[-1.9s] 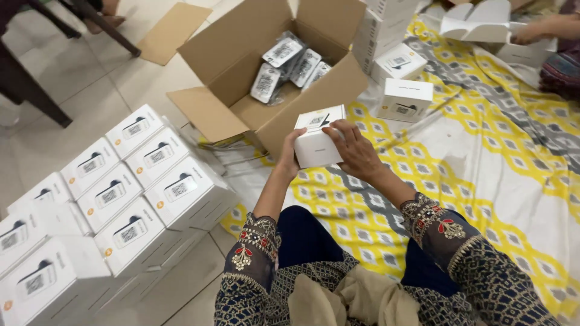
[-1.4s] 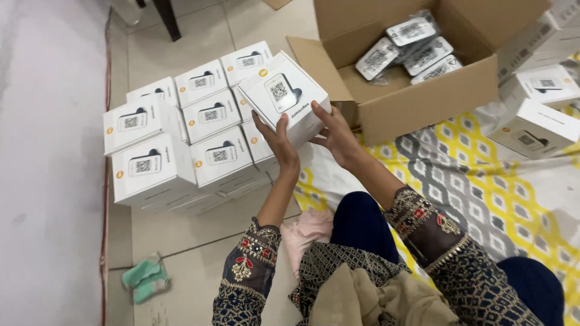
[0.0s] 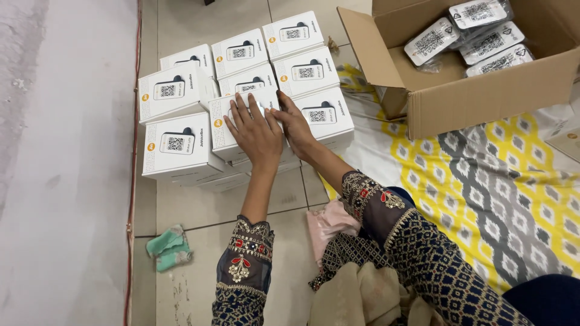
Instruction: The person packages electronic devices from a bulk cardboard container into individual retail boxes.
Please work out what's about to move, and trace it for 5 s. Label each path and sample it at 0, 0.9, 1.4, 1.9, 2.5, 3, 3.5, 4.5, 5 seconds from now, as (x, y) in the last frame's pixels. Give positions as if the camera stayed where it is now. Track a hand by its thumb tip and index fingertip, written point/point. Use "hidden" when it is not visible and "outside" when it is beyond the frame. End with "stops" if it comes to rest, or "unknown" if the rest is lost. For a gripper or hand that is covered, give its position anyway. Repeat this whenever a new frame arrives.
white retail box with hinged lid: (245, 122) (252, 118) (418, 133) (501, 206) (489, 193) (499, 194) (493, 194) (477, 190) (491, 183)
plastic-wrapped QR code device: hidden hidden hidden hidden hidden (498, 198) (498, 213) (547, 187) (554, 214)
left hand: (267, 110)/(249, 95) (278, 145)/(286, 78) (422, 173)/(482, 112) (480, 240)/(517, 195) (469, 171)/(472, 164) (498, 164)/(497, 150) (479, 145)/(509, 126) (459, 209)/(449, 183) (464, 190)/(480, 177)
right hand: (273, 110)/(276, 92) (317, 103)/(308, 99) (461, 134)/(452, 121) (528, 212)/(519, 205) (489, 212)/(495, 190) (483, 241)/(485, 205) (481, 252)/(507, 210) (516, 205)/(572, 195) (528, 217)/(570, 225)

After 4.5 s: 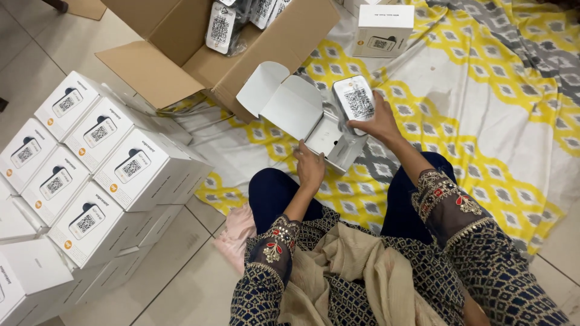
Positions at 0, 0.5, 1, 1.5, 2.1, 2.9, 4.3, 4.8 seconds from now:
plastic-wrapped QR code device: (353, 101) (378, 112) (370, 120) stops
large folded white cardboard insert: (326, 138) (326, 138) (333, 133) (331, 110) (313, 126) (269, 137) stops
small white cardboard insert: hidden hidden hidden hidden hidden hidden (317, 125) (329, 141)
black coiled cable: hidden hidden hidden (328, 152) (328, 152) hidden (336, 140) (348, 129)
left hand: (320, 155)/(301, 140) (310, 140)/(312, 122) (321, 153)/(323, 124) (329, 137)/(316, 99) (313, 152)/(289, 118) (317, 142)/(322, 122) (314, 140)/(300, 121) (317, 133)/(315, 135)
right hand: (348, 126)/(377, 91) (367, 125)/(397, 109) (340, 165)/(343, 165) (339, 167)/(341, 168) (335, 159)/(327, 147) (323, 136)/(325, 132) (333, 152)/(334, 145) (334, 138)/(334, 133)

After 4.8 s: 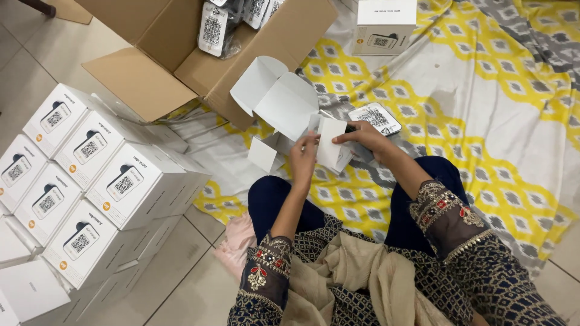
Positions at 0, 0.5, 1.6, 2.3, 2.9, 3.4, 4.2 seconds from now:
small white cardboard insert: (330, 142) (317, 141) (328, 135) hidden hidden hidden hidden
black coiled cable: (350, 129) (328, 147) (321, 153) (318, 144) (313, 134) (315, 136) (318, 139)
left hand: (318, 134)/(315, 135) (297, 147)/(294, 141) (308, 146)/(307, 144) (323, 154)/(309, 141) (324, 155)/(306, 142) (325, 154)/(313, 142) (303, 145)/(287, 132)
right hand: (335, 139)/(335, 132) (342, 155)/(328, 144) (330, 152)/(328, 148) (329, 145)/(323, 132) (324, 140)/(313, 125) (302, 133)/(302, 123) (327, 139)/(324, 138)

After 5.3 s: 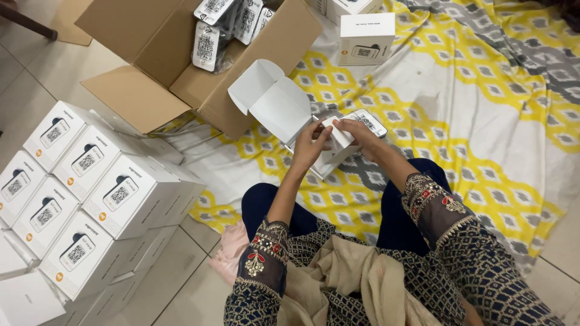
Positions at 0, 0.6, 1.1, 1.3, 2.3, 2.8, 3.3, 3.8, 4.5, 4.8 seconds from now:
large folded white cardboard insert: (335, 134) (323, 151) (327, 149) (329, 141) (325, 145) stops
left hand: (331, 128)/(327, 119) (317, 140)/(314, 137) (320, 137)/(319, 134) (324, 132)/(322, 128) (318, 151)/(306, 151) (317, 157)/(307, 159) (320, 154)/(308, 156) (312, 165)/(314, 151) (312, 160)/(308, 150) (314, 159)/(307, 151)
right hand: (336, 122)/(332, 128) (336, 134)/(338, 136) (334, 148)/(337, 128) (318, 163)/(348, 118) (318, 170)/(330, 125) (346, 149)/(331, 132) (341, 144)/(339, 133) (321, 167)/(327, 142) (321, 176)/(325, 142) (323, 171)/(325, 142)

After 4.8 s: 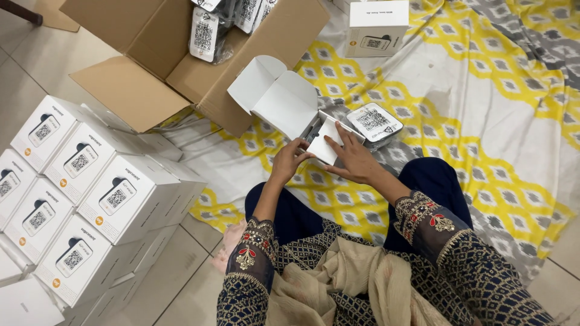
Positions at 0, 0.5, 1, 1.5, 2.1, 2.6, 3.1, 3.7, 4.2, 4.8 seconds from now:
left hand: (314, 155)/(307, 146) (313, 158)/(307, 146) (310, 152)/(304, 143) (308, 147)/(307, 146) (313, 149)/(307, 139) (313, 146)/(308, 136) (314, 149)/(310, 135) (312, 146)/(309, 137) (324, 158)/(311, 140) (323, 157)/(307, 138)
right hand: (324, 168)/(326, 137) (322, 167)/(323, 137) (327, 157)/(325, 138) (325, 156)/(329, 134) (323, 160)/(327, 132) (331, 161)/(324, 131) stops

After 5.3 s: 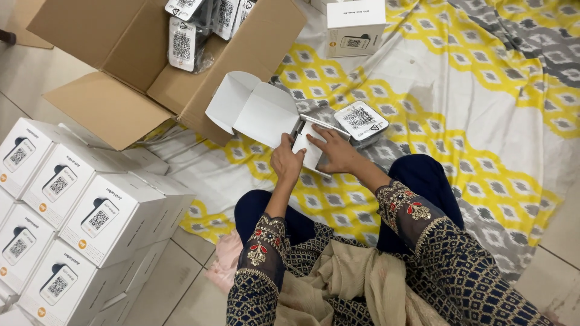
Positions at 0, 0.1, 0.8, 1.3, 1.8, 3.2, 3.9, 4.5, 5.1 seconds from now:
white retail box with hinged lid: (297, 132) (298, 131) (299, 135) (300, 135) (301, 133) (297, 132) (289, 126) (291, 124) (282, 122)
plastic-wrapped QR code device: (362, 122) (362, 122) (362, 122) (362, 122) (362, 122) (362, 122) (351, 126) (313, 120) (291, 132)
large folded white cardboard insert: (310, 146) (311, 145) (312, 145) (313, 149) (314, 146) (310, 140) (305, 135) hidden hidden
left hand: (305, 149)/(291, 141) (299, 142)/(289, 139) (304, 157)/(292, 148) (305, 148)/(292, 150) (305, 148)/(297, 152) (304, 156)/(301, 141) (307, 152)/(298, 139) (294, 137)/(293, 137) (298, 151)/(280, 143)
right hand: (318, 166)/(307, 135) (321, 169)/(305, 135) (319, 169)/(308, 137) (319, 174)/(308, 137) (316, 171)/(309, 134) (316, 155)/(305, 138) (349, 132)/(367, 115) (318, 110)/(320, 113) (307, 133)/(312, 112)

